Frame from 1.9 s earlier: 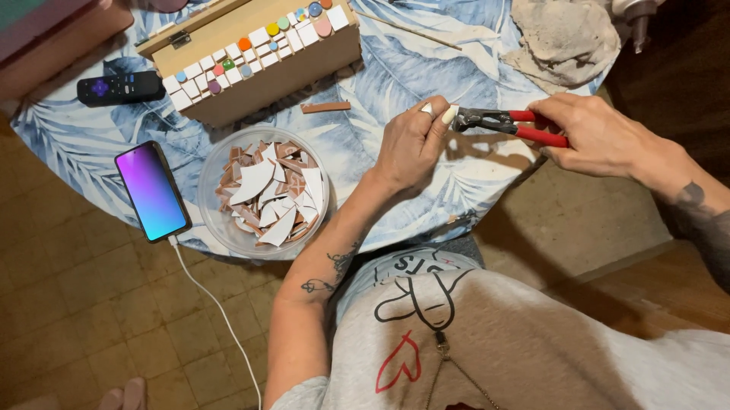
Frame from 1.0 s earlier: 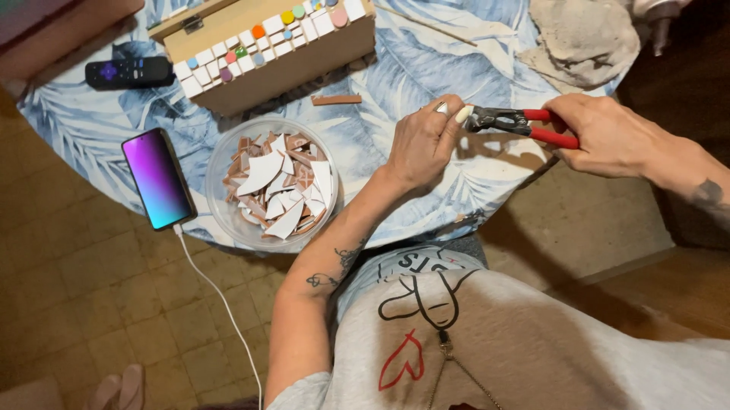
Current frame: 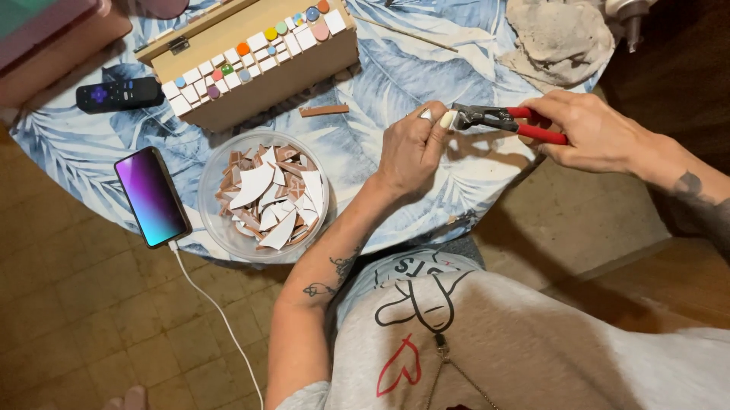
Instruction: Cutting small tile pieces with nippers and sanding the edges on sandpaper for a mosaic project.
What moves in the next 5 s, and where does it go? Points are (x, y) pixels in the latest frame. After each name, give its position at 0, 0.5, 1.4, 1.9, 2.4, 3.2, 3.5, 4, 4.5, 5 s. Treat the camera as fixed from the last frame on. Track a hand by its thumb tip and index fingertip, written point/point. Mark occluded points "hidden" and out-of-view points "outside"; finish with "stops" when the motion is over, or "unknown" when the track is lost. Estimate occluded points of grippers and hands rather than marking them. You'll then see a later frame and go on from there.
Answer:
right hand: (539, 145)/(525, 108) (539, 145)/(522, 106) (540, 144)/(523, 111) (538, 144)/(523, 113) (543, 146)/(522, 122) (536, 147)/(519, 109) (534, 148)/(517, 106) (534, 150)/(516, 113) (535, 149)/(514, 114) (533, 141)/(523, 128)

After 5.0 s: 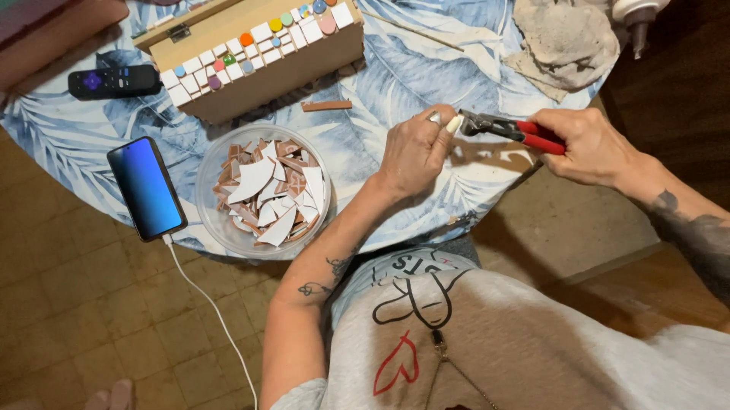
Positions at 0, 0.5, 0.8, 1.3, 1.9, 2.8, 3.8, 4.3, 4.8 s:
right hand: (538, 145)/(529, 132) (539, 156)/(518, 115) (536, 157)/(518, 115) (535, 154)/(522, 122) (532, 147)/(522, 131) (534, 161)/(511, 120) (529, 152)/(520, 128) (538, 154)/(520, 113) (535, 153)/(519, 117)

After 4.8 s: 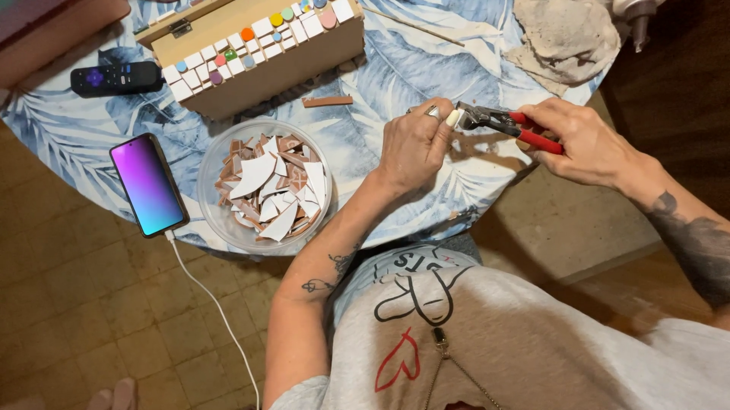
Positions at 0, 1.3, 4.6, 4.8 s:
red-handled tile nippers: (510, 124) hidden outside outside
small white tile piece: (460, 114) (382, 175) hidden hidden
worn sandpaper sheet: hidden hidden (619, 87) (553, 100)
left hand: (448, 117)/(445, 128) (380, 179)/(383, 196) (405, 135)/(383, 90) (389, 127)/(364, 83)

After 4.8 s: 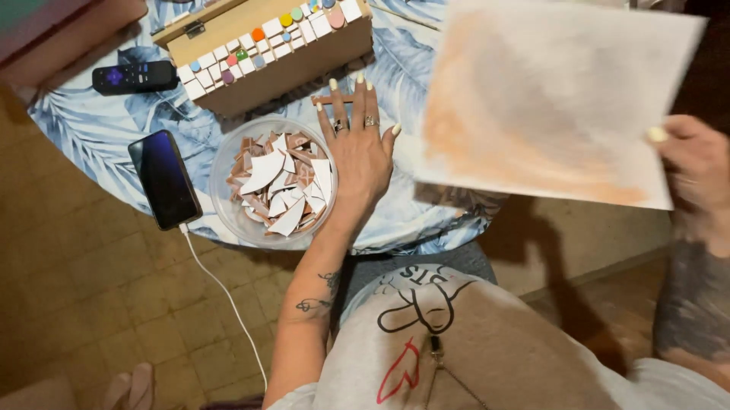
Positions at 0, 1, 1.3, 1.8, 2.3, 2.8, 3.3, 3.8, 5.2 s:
small white tile piece: hidden (416, 133) (401, 122) (415, 111) (416, 137) (414, 138) (417, 140) (447, 141) hidden
worn sandpaper sheet: (559, 100) (471, 106) stops
left hand: (394, 126)/(371, 84) (414, 165)/(401, 127) (391, 147)/(383, 114) (399, 133)/(407, 97) (418, 142)/(418, 119) (420, 147)/(416, 121) (419, 153)/(412, 130) (448, 233)/(439, 174) (453, 244)/(441, 174)
right hand: (638, 144)/(634, 133) (438, 137)/(418, 110) (418, 125)/(416, 99) (420, 115)/(440, 77) (419, 138)/(433, 66) (412, 131)/(420, 151) (419, 133)/(429, 154) (449, 149)/(454, 144) (411, 130)/(416, 126)

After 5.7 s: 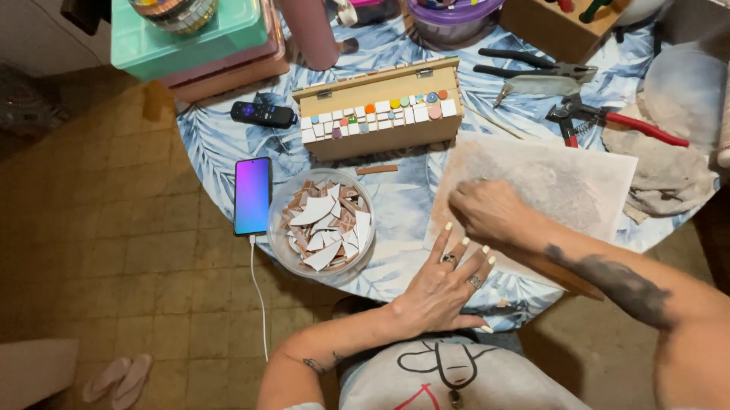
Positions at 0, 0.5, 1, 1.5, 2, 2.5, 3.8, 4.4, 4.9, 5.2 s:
small white tile piece: hidden hidden hidden hidden hidden hidden hidden hidden (477, 239) (462, 209)
left hand: (488, 327)/(491, 259) (485, 327)/(488, 259) (486, 325)/(486, 259) (484, 326)/(486, 259) (484, 327)/(486, 259) (482, 328)/(487, 261) (482, 325)/(484, 259) (483, 332)/(485, 261) (478, 254)/(476, 221) (464, 226)/(464, 200)
right hand: (470, 214)/(471, 211) (490, 235)/(491, 232) (511, 245)/(514, 244) (537, 261)/(539, 261) (549, 268)/(547, 266) (522, 253)/(516, 249) (531, 263)/(533, 262) (569, 247)/(561, 246) (476, 231)/(472, 246) (465, 203)/(466, 220)

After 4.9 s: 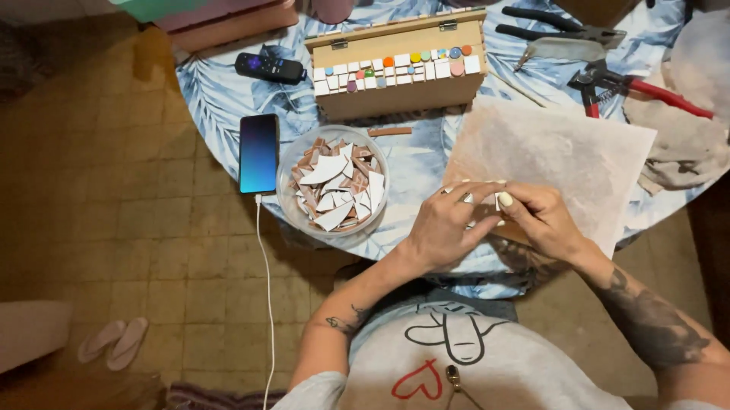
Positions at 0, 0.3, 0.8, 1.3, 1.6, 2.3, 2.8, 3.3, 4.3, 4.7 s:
small white tile piece: (498, 202) (487, 169) (480, 165) hidden hidden hidden hidden hidden hidden hidden
left hand: (497, 218)/(499, 183) (487, 187)/(491, 159) (481, 177)/(483, 152) (497, 290)/(497, 233) (494, 292)/(497, 234) (489, 289)/(497, 232) (488, 285)/(497, 230) (490, 285)/(494, 230) (485, 289)/(493, 231) (484, 289)/(493, 229)
right hand: (498, 193)/(492, 209) (490, 163)/(489, 181) (485, 153)/(480, 176) (543, 225)/(547, 225) (470, 190)/(471, 187) (506, 209)/(509, 208) (473, 202)/(477, 203) (472, 192)/(476, 195) (532, 217)/(535, 217) (541, 231)/(544, 228)

